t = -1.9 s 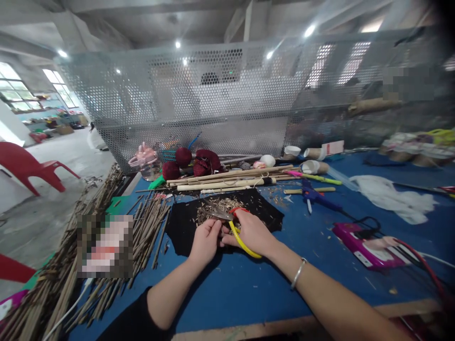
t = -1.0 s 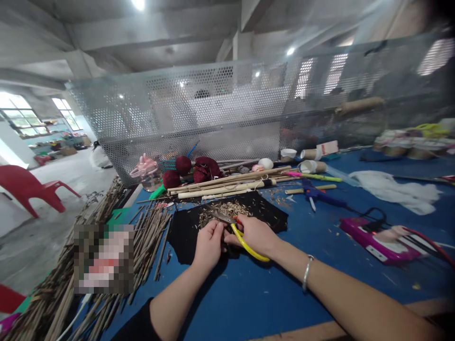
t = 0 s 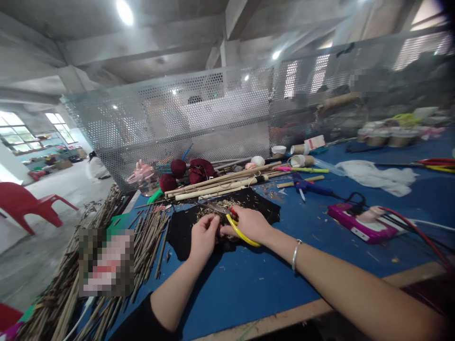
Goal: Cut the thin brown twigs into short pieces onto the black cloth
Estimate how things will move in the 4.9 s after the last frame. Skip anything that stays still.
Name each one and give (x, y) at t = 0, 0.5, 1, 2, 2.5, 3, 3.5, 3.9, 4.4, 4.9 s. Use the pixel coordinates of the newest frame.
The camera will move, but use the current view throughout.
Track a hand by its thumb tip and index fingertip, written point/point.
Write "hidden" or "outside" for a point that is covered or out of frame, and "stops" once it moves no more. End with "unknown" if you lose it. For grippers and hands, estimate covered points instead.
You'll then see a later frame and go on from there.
left hand: (220, 217)/(221, 222) (222, 219)/(222, 220) (222, 220)/(225, 225) (221, 221)/(226, 221) (219, 218)/(224, 223) (221, 220)/(225, 227) (221, 220)/(224, 229) (222, 222)/(225, 230) (219, 220)/(223, 215) (220, 217)/(221, 218)

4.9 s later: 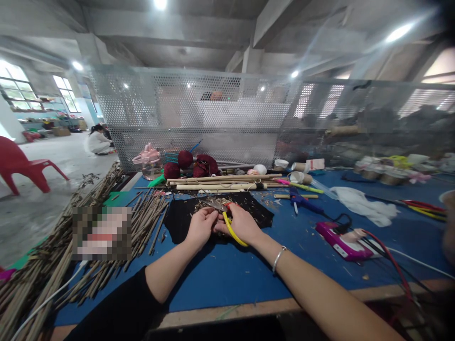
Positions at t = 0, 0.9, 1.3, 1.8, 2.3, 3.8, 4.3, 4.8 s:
scissors with yellow and red handles: (226, 213) (227, 213) (227, 213) (226, 212) (227, 212) (233, 225) stops
thin brown twig: (216, 210) (218, 212) (217, 211) (217, 210) (217, 209) (202, 201) stops
left hand: (221, 210)/(220, 212) (222, 213)/(219, 216) (219, 210)/(215, 214) (221, 211)/(218, 211) (220, 210)/(216, 214) (206, 204)/(205, 205) stops

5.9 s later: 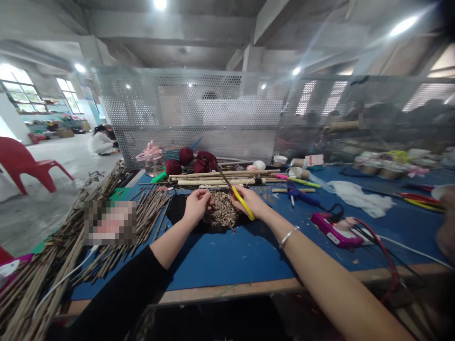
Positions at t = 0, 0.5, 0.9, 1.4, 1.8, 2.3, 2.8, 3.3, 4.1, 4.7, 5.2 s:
scissors with yellow and red handles: (235, 190) (221, 201) (223, 201) (224, 204) (224, 204) (223, 203) (222, 206) stops
thin brown twig: (208, 190) (213, 197) (214, 198) (213, 200) (214, 199) (214, 200) (212, 202) stops
left hand: (212, 193)/(209, 195) (215, 198)/(212, 197) (216, 200)/(215, 197) (216, 201)/(217, 199) (215, 201)/(215, 199) (215, 202)/(216, 199) (214, 203)/(213, 200) (214, 204)/(214, 202) stops
right hand: (234, 204)/(228, 194) (228, 213)/(225, 197) (223, 211)/(226, 200) (217, 214)/(223, 201) (217, 215)/(224, 199) (215, 214)/(225, 199) (216, 211)/(226, 210) (226, 211)/(229, 213) (215, 219)/(224, 208) (215, 218)/(225, 207) (215, 216)/(226, 213)

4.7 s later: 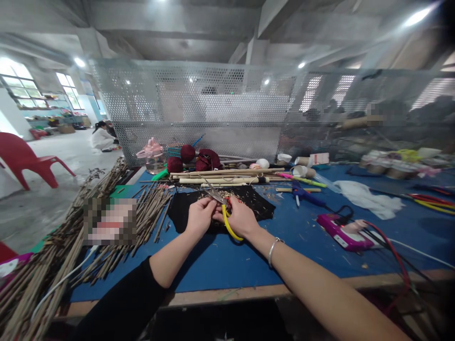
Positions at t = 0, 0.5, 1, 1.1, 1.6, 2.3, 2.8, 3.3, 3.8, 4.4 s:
thin brown twig: (215, 201) (214, 203) (214, 200) (214, 201) (216, 200) (208, 193) (212, 198) (216, 201) stops
left hand: (218, 201)/(221, 202) (218, 203)/(220, 203) (217, 200)/(216, 201) (218, 201)/(217, 201) (218, 199)/(219, 203) (208, 195)/(209, 202) (213, 196)/(216, 204) (218, 200)/(218, 203) (218, 200)/(218, 204) (220, 203)/(221, 207)
right hand: (217, 217)/(228, 206) (217, 216)/(229, 212) (218, 216)/(230, 207) (217, 218)/(229, 207) (217, 212)/(227, 207) (222, 208)/(230, 203) (219, 214)/(227, 210) (216, 217)/(227, 207) stops

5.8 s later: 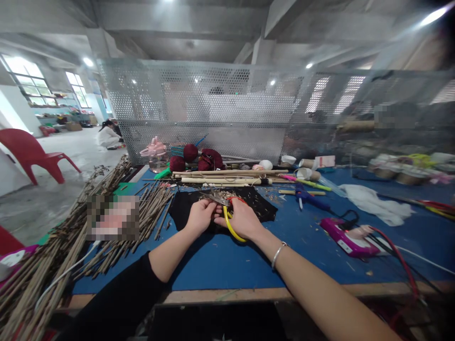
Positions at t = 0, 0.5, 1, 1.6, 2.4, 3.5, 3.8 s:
left hand: (219, 202)/(221, 206) (217, 201)/(218, 206) (214, 200)/(213, 202) (214, 199)/(215, 204) (216, 201)/(215, 209) (212, 196)/(212, 202) (214, 200)/(214, 204)

